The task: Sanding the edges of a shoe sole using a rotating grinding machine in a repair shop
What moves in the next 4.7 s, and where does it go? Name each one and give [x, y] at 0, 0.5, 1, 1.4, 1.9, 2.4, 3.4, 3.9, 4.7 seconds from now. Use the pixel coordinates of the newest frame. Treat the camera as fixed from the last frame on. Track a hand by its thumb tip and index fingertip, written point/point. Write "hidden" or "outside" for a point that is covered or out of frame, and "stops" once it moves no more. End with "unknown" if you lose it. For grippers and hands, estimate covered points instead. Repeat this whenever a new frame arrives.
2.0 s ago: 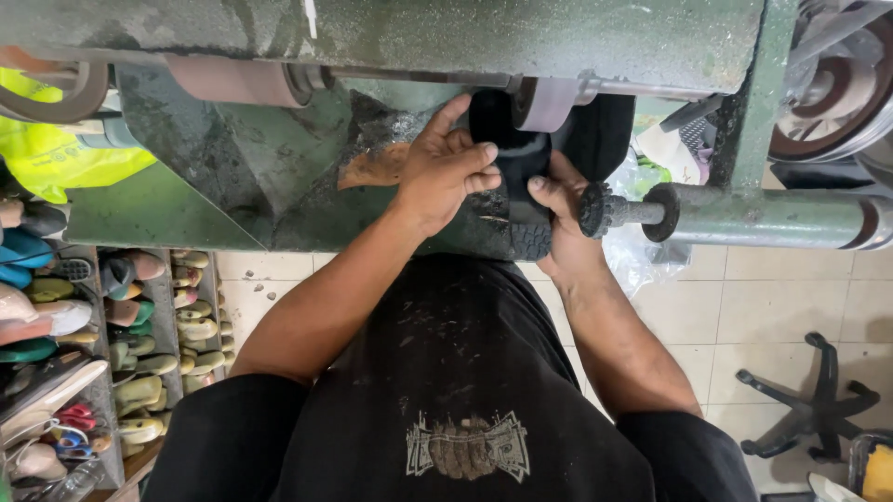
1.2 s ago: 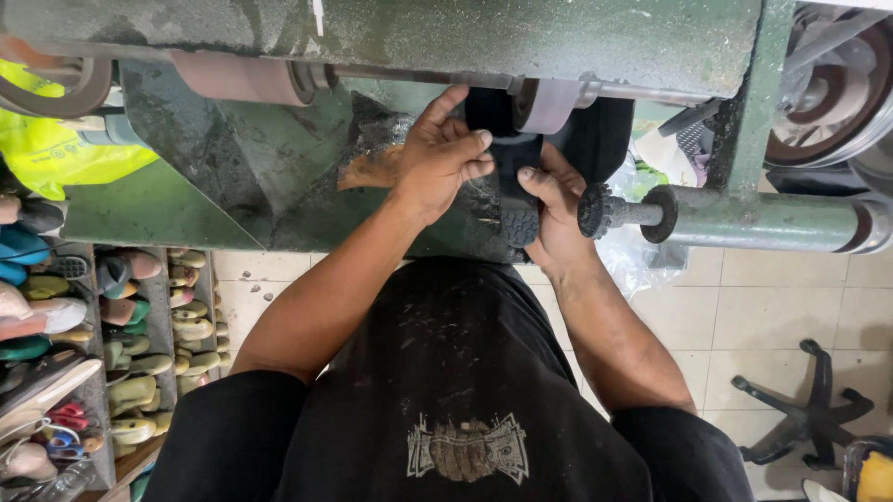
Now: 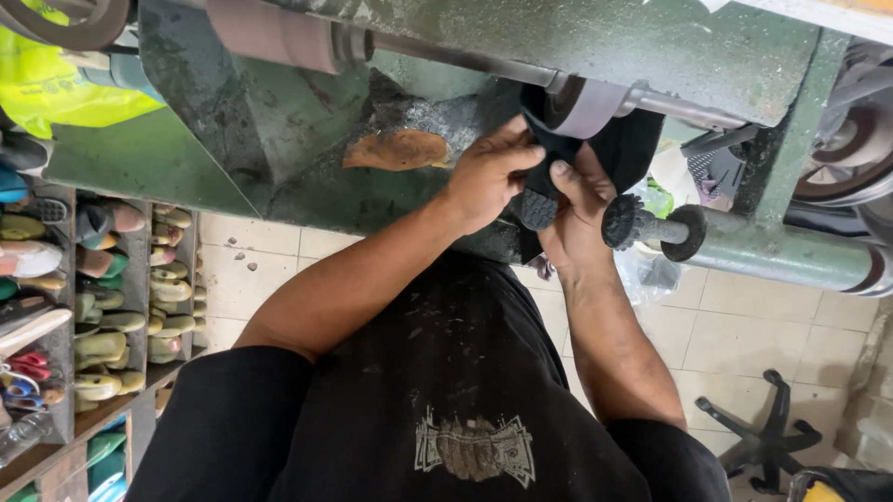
black rubber shoe sole: [550, 151] [533, 145] [501, 181] [530, 168] [541, 168] [533, 175] [531, 163] [527, 144] [510, 150]
left hand: [551, 154]/[554, 102] [532, 156]/[537, 95] [482, 188]/[504, 149] [512, 169]/[541, 122] [530, 167]/[559, 130] [503, 178]/[544, 145] [499, 159]/[537, 135] [504, 133]/[534, 114] [479, 145]/[517, 115]
right hand: [557, 158]/[557, 138] [536, 163]/[537, 141] [574, 151]/[575, 137] [600, 128]/[595, 110] [617, 138]/[610, 119] [608, 148]/[602, 125] [609, 144]/[608, 126] [610, 135]/[610, 122] [587, 138]/[588, 120]

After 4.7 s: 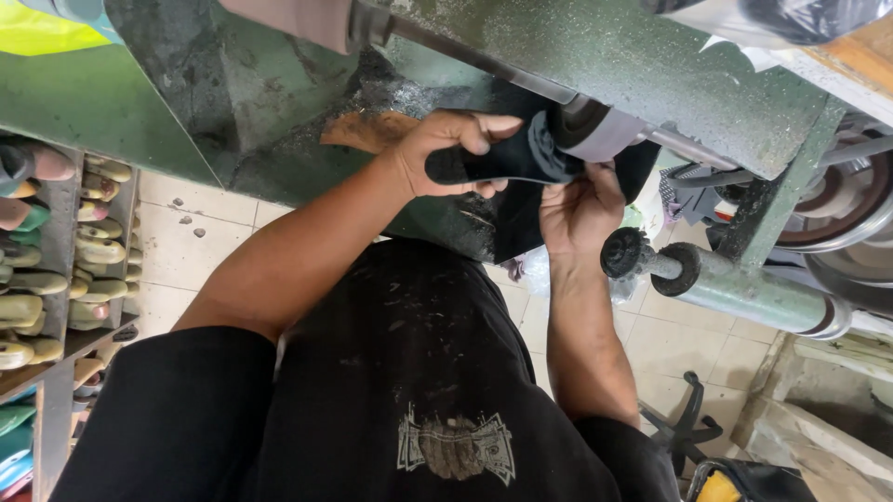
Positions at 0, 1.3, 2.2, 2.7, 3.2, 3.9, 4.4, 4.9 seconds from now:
black rubber shoe sole: [513, 158] [523, 171] [522, 149] [500, 148] [520, 140] [529, 125] [536, 121] [500, 184]
left hand: [484, 148]/[526, 123] [489, 157]/[536, 137] [489, 134]/[546, 125] [459, 149]/[488, 99] [508, 149]/[517, 116] [519, 125]/[527, 97] [523, 111]/[513, 112] [384, 134]/[471, 164]
right hand: [590, 156]/[595, 139] [597, 180]/[606, 152] [593, 160]/[592, 140] [562, 179]/[576, 153] [592, 177]/[611, 152] [592, 181]/[614, 153] [596, 169]/[620, 150] [559, 180]/[575, 155]

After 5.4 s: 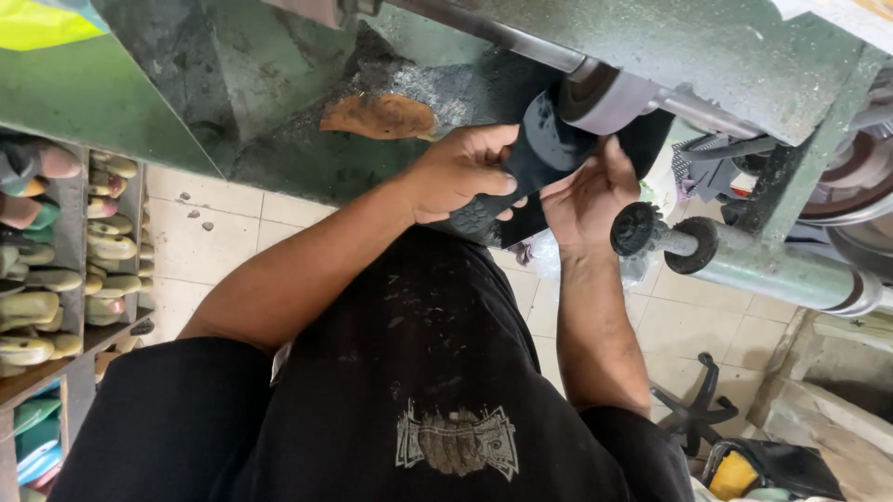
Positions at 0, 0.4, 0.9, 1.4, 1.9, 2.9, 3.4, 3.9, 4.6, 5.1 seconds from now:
black rubber shoe sole: [527, 162] [558, 152] [566, 163] [582, 153] [580, 154] [570, 156] [552, 155] [585, 181] [586, 184] [568, 205]
left hand: [519, 189]/[538, 135] [549, 166]/[564, 118] [547, 206]/[555, 182] [570, 161]/[580, 106] [566, 175]/[586, 109] [562, 170]/[570, 116] [541, 183]/[550, 118] [562, 214]/[593, 132] [569, 226]/[590, 117] [541, 210]/[564, 123]
right hand: [609, 141]/[588, 108] [579, 179]/[589, 114] [573, 171]/[585, 135] [581, 165]/[585, 147] [578, 173]/[579, 161] [566, 175]/[567, 149] [549, 186]/[552, 158] [576, 204]/[585, 180] [577, 219]/[586, 186] [564, 244]/[568, 210]

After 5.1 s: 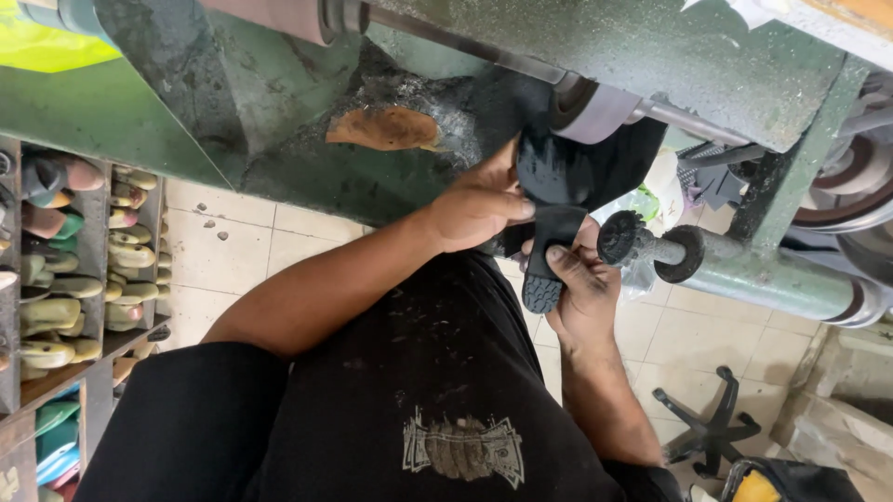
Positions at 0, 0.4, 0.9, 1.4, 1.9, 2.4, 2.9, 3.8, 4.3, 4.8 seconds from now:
black rubber shoe sole: [555, 212] [581, 204] [578, 195] [547, 233] [514, 200] [507, 174] [515, 169] [534, 184] [527, 192] [521, 195]
left hand: [529, 218]/[550, 132] [563, 212]/[584, 137] [561, 210]/[579, 136] [530, 227]/[543, 163] [487, 240]/[494, 186] [492, 200]/[491, 143] [502, 198]/[517, 146] [529, 208]/[537, 160] [513, 224]/[522, 171] [501, 242]/[506, 186]
right hand: [551, 251]/[555, 217] [576, 233]/[583, 205] [572, 228]/[576, 208] [525, 293]/[539, 260] [531, 204]/[547, 172] [537, 196]/[546, 132] [533, 184]/[544, 125] [563, 202]/[567, 126] [533, 225]/[533, 156] [542, 221]/[559, 154]

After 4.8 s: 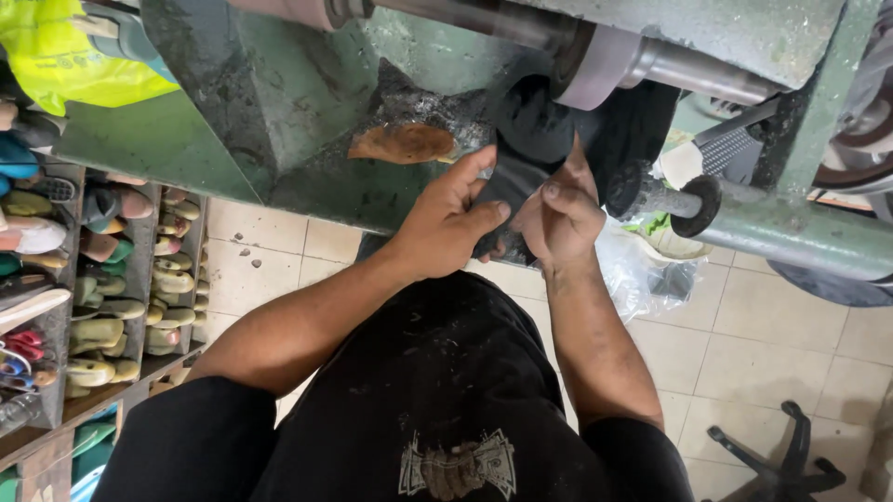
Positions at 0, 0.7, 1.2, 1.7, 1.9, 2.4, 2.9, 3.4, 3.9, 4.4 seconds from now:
black rubber shoe sole: [520, 160] [514, 146] [512, 141] [518, 151] [524, 147] [538, 131] [559, 154] [562, 136] [562, 157] [565, 138]
left hand: [504, 211]/[506, 156] [501, 184]/[507, 128] [506, 181]/[502, 120] [514, 178]/[507, 127] [517, 184]/[509, 128] [535, 169]/[524, 114] [547, 173]/[549, 122] [561, 168]/[579, 110] [559, 204]/[575, 127] [562, 187]/[583, 105]
right hand: [543, 186]/[554, 112] [530, 174]/[535, 102] [530, 168]/[533, 97] [518, 163]/[523, 134] [519, 164]/[525, 136] [547, 139]/[548, 122] [560, 161]/[568, 122] [564, 142]/[571, 114] [574, 180]/[581, 161] [570, 153]/[577, 128]

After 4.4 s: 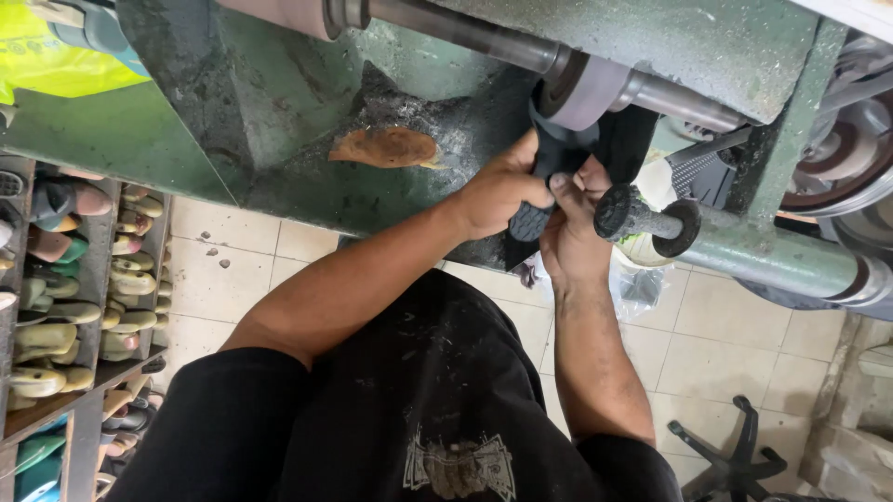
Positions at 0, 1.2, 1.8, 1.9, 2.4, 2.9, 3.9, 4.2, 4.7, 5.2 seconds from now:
black rubber shoe sole: [554, 156] [536, 188] [536, 195] [550, 197] [559, 198] [554, 212] [508, 177] [507, 163] [521, 167] [543, 201]
left hand: [549, 202]/[571, 124] [522, 205]/[530, 125] [517, 199]/[537, 122] [529, 205]/[553, 126] [540, 220]/[564, 122] [548, 209]/[551, 134] [483, 189]/[484, 123] [492, 170]/[489, 111] [501, 188]/[491, 122] [521, 163]/[512, 119]
right hand: [558, 171]/[565, 147] [532, 222]/[551, 182] [532, 229]/[552, 187] [544, 231]/[561, 195] [557, 231]/[576, 191] [538, 248]/[555, 218] [532, 188]/[547, 134] [531, 177]/[541, 108] [538, 175]/[541, 127] [549, 241]/[567, 192]

